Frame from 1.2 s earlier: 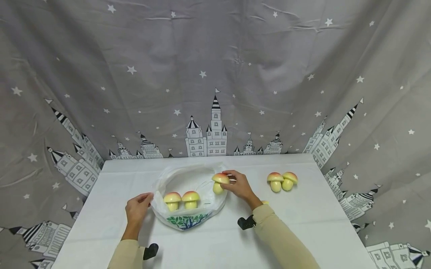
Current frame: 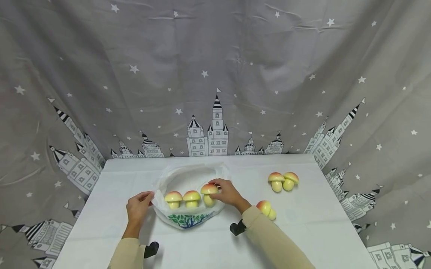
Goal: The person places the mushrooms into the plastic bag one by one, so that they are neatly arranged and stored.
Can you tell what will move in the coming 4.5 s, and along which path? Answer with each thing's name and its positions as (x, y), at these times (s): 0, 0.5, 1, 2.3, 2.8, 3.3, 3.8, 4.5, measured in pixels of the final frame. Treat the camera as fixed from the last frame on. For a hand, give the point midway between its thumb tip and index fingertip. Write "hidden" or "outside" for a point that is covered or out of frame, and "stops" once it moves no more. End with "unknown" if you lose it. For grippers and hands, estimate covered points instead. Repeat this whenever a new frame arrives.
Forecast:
right hand: (201, 190) (201, 191) (201, 191) (235, 190) (247, 198) (251, 206) stops

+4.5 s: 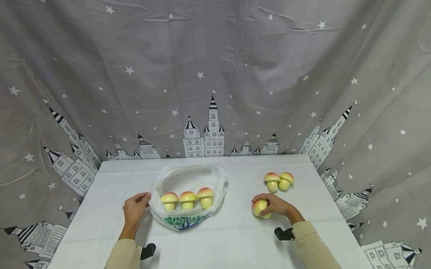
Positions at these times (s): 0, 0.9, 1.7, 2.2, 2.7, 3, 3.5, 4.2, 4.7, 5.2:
yellow toy mushroom with red-tinted cap: (261, 208) (259, 205) (249, 199) (244, 196) (239, 191) (234, 188) (227, 183) (214, 180) (203, 181) (192, 180)
right hand: (248, 207) (248, 202) (240, 193) (237, 190) (232, 186) (227, 183) (220, 179) (207, 175) (196, 175) (185, 175)

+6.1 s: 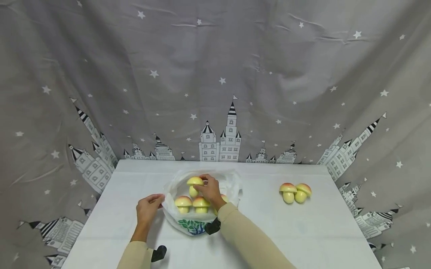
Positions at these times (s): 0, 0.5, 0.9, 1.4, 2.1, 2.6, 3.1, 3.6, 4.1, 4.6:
right hand: (189, 180) (184, 180) (183, 181) (181, 183) (186, 184) (198, 185) (215, 186) (235, 187) (254, 186) (270, 185)

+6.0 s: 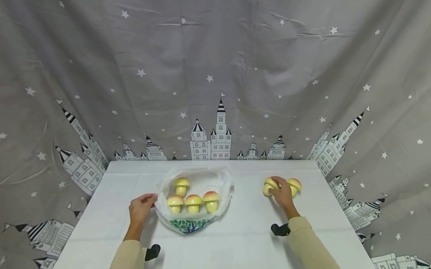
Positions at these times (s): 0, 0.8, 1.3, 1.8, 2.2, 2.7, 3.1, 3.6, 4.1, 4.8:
yellow toy mushroom with red-tinted cap: (270, 186) (261, 193) (257, 193) (253, 192) (251, 187) (246, 184) (244, 179) (235, 180) (227, 178) (216, 176)
right hand: (263, 183) (253, 187) (251, 189) (247, 187) (245, 182) (242, 179) (239, 176) (231, 176) (222, 174) (210, 172)

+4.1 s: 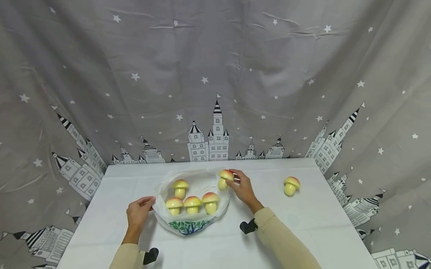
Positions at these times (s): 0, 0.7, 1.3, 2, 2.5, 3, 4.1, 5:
yellow toy mushroom with red-tinted cap: (225, 179) (214, 177) (206, 179) (200, 182) (197, 185) (194, 187) stops
right hand: (220, 175) (208, 173) (200, 174) (194, 177) (192, 179) (188, 183) (195, 182) (213, 179)

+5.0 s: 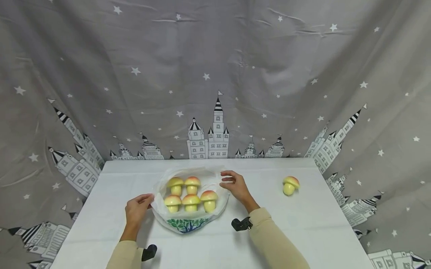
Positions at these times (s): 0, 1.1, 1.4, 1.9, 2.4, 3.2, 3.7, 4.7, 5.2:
yellow toy mushroom with red-tinted cap: (290, 185) (290, 185) (290, 185) (290, 185) (290, 186) (285, 186) (277, 188) (257, 191) (247, 189)
right hand: (213, 178) (257, 169) (268, 170) (277, 174) (281, 180) (279, 181) (271, 183) (250, 185) (241, 185)

